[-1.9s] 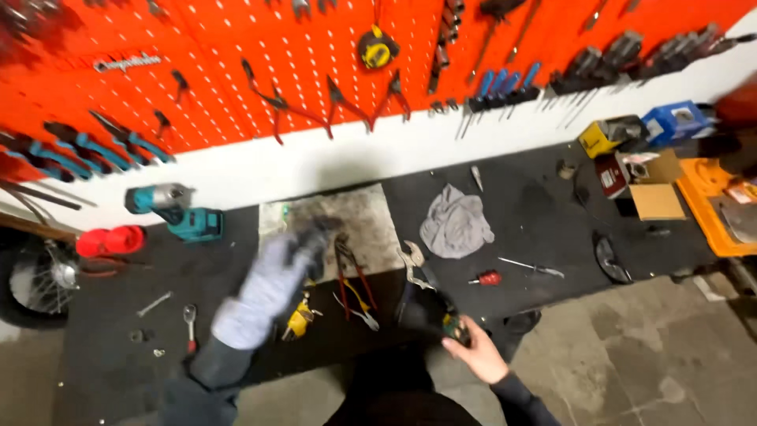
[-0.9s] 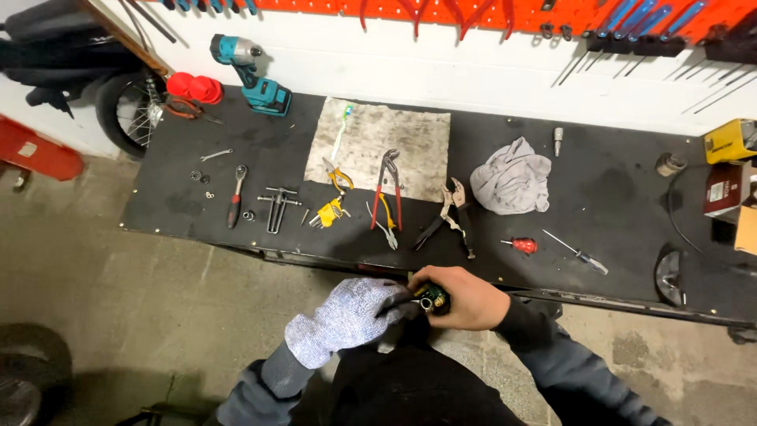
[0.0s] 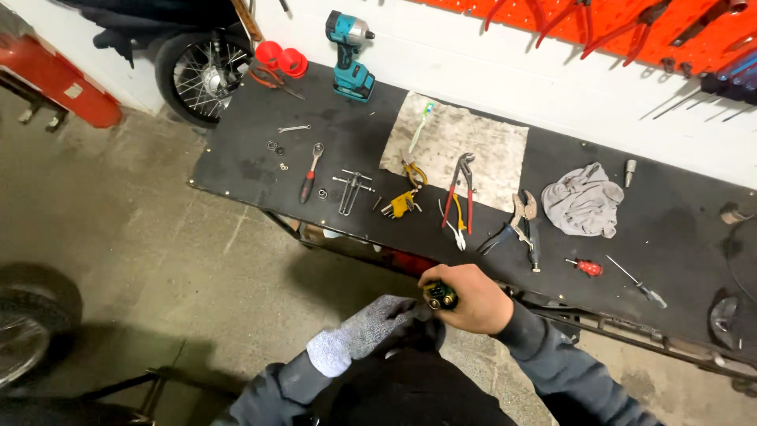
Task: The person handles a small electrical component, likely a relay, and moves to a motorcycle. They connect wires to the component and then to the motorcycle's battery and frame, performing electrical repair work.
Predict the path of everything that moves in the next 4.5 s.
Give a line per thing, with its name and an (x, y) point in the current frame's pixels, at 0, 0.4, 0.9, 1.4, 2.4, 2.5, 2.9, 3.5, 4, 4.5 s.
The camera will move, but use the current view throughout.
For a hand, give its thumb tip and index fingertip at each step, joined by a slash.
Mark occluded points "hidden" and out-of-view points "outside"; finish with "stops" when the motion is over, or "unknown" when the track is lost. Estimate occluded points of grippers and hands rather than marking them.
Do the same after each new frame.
green and brass starter relay: (440, 296) (409, 305) (384, 269) (362, 269) (336, 164) (335, 164) (328, 146) (282, 141) (280, 160) (274, 155)
large silver combination wrench: (421, 308) (400, 312) (370, 319) (347, 279) (312, 194) (320, 179) (317, 161) (259, 153) (276, 187) (267, 172)
left hand: (419, 320)/(426, 317) (390, 327)/(400, 328) (359, 331)/(376, 331) (343, 290)/(341, 277) (335, 183)/(324, 177) (342, 179)/(325, 168) (332, 160)/(322, 155) (274, 152)/(275, 149) (283, 186)/(287, 191) (263, 172)/(270, 170)
right hand: (434, 308)/(424, 283) (402, 314)/(388, 295) (358, 275)/(375, 253) (360, 286)/(340, 262) (324, 182)/(325, 151) (325, 179)/(325, 147) (321, 161)/(319, 131) (286, 159)/(279, 131) (279, 173)/(280, 154) (272, 165)/(264, 149)

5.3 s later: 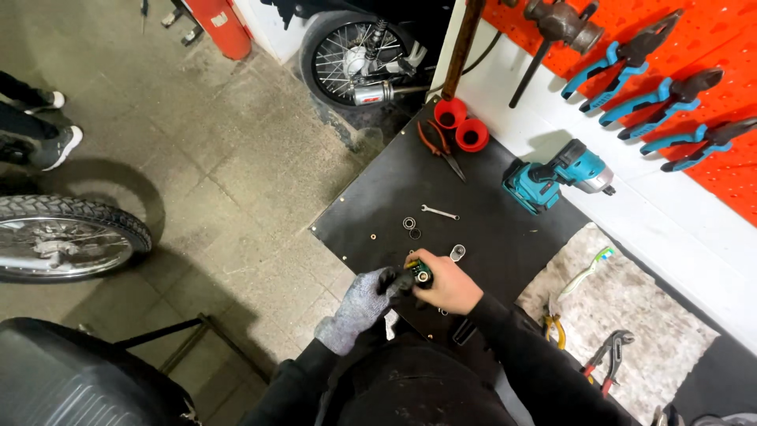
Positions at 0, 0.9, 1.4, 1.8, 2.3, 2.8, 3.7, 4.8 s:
green and brass starter relay: (420, 272) (421, 258) (419, 260) (419, 266) (416, 241) (420, 235) (426, 245) (416, 257)
large silver combination wrench: (407, 282) (410, 278) (406, 278) (402, 281) (418, 284) (416, 285) (417, 269) (398, 267)
left hand: (403, 282)/(400, 279) (414, 298)/(415, 273) (408, 292)/(403, 266) (398, 299)/(400, 284) (422, 289)/(422, 267) (413, 294)/(430, 283) (421, 284)/(420, 264) (410, 276)/(407, 284)
right hand: (411, 287)/(406, 263) (418, 273)/(416, 246) (412, 275)/(411, 253) (415, 284)/(409, 261) (419, 250)/(418, 227) (412, 247)/(423, 222) (418, 265)/(422, 231) (422, 268)/(420, 246)

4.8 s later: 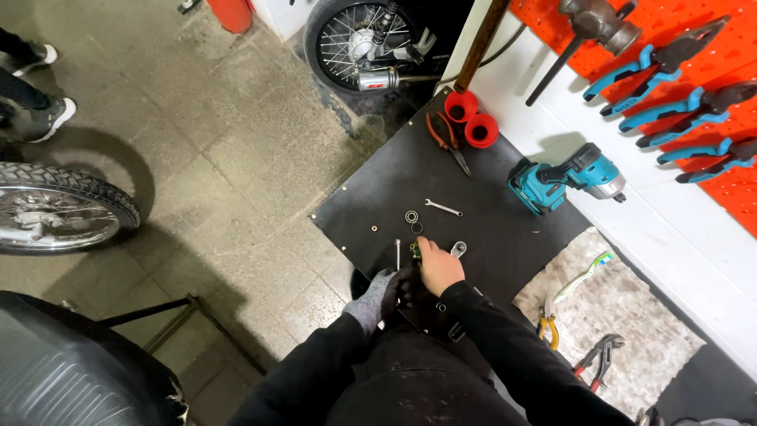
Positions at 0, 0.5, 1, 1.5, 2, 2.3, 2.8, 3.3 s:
green and brass starter relay: (416, 251) (411, 249) (410, 251) (437, 262) (434, 265) (409, 295) (349, 303) (223, 280)
large silver combination wrench: (397, 260) (383, 258) (384, 257) (354, 227) (358, 213) stops
left hand: (409, 270)/(406, 277) (397, 266)/(399, 270) (393, 267)/(396, 267) (357, 238)/(342, 227) (383, 266)/(367, 242) (400, 305)/(403, 285) (347, 325)/(351, 311) (227, 289)/(228, 275)
right hand: (422, 262)/(422, 240) (419, 259)/(414, 236) (413, 259)/(412, 234) (426, 275)/(433, 248) (423, 288)/(430, 254) (402, 317)/(402, 281) (373, 302)/(360, 279) (371, 265)/(381, 256)

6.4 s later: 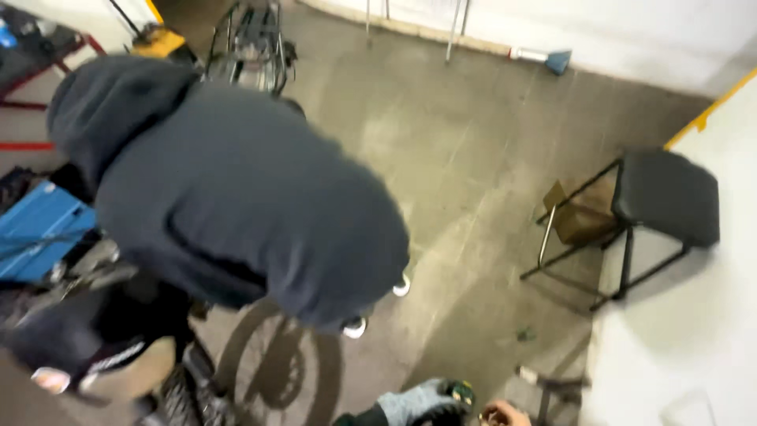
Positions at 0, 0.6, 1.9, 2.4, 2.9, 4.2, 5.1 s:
green and brass starter relay: (459, 393) (473, 195) (355, 147) (355, 129) (348, 113) (328, 99) (334, 119)
left hand: (463, 405)/(467, 401) (485, 193)/(484, 199) (359, 136)/(356, 149) (353, 119)/(356, 127) (343, 105)/(346, 113) (327, 92)/(327, 98) (298, 159)/(296, 174)
right hand: (486, 408)/(483, 399) (499, 216)/(497, 214) (398, 115)/(397, 121) unknown

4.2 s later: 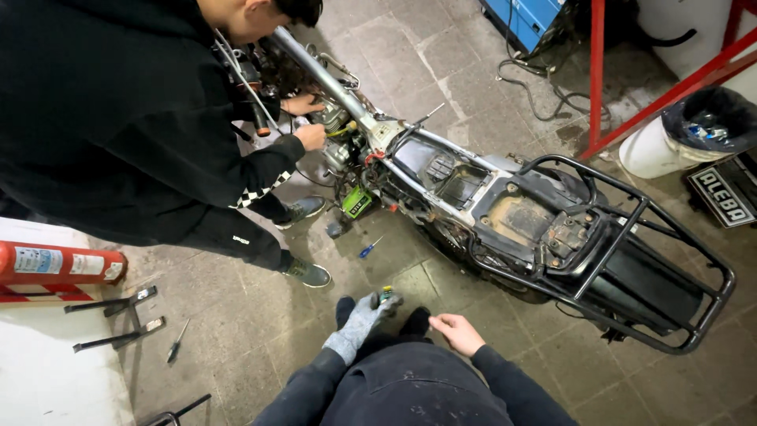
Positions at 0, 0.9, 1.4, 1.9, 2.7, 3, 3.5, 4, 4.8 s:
green and brass starter relay: (386, 297) (400, 303) (407, 291) (391, 234) (379, 226) (379, 227) (385, 222) (385, 216) (386, 205)
red wiring connector: (393, 208) (393, 208) (395, 223) (366, 229) (367, 222) (369, 219) (371, 212) (371, 202) (377, 176)
left hand: (393, 301)/(398, 300) (384, 229)/(378, 221) (392, 223)/(387, 219) (368, 220)/(371, 216) (357, 219)/(365, 218) (359, 216)/(365, 216) (358, 213)/(364, 216) (360, 202)/(368, 208) (369, 191)/(372, 179)
right hand: (431, 321)/(434, 330) (408, 303)/(393, 315) (411, 289)/(405, 292) (398, 235)/(392, 234) (384, 225)/(379, 228) (384, 226)/(380, 230) (379, 223)/(387, 221) (377, 221)/(390, 214) (393, 205)/(386, 208)

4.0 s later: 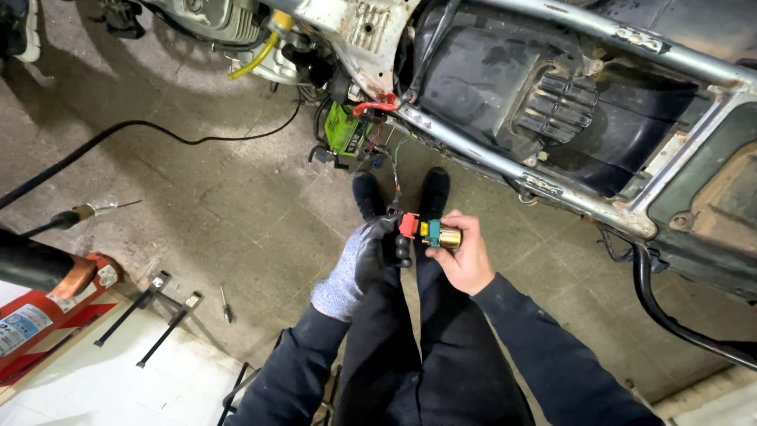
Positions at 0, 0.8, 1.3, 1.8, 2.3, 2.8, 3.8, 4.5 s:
green and brass starter relay: (441, 234) (434, 204) (434, 197) (431, 200) (419, 205) (384, 218) (369, 239) (380, 238)
red wiring connector: (409, 225) (412, 193) (414, 191) (413, 192) (403, 191) (376, 200) (365, 218) (383, 220)
left hand: (385, 221)/(403, 222) (403, 221)/(400, 194) (401, 207)/(396, 186) (399, 208)/(400, 192) (393, 211)/(388, 188) (391, 243)/(367, 192) (373, 263)/(363, 205) (386, 259)/(374, 202)
right hand: (430, 250)/(447, 224) (448, 207)/(434, 207) (434, 204)/(430, 179) (424, 208)/(427, 183) (405, 215)/(423, 189) (401, 233)/(395, 199) (386, 260)/(385, 211) (393, 255)/(403, 215)

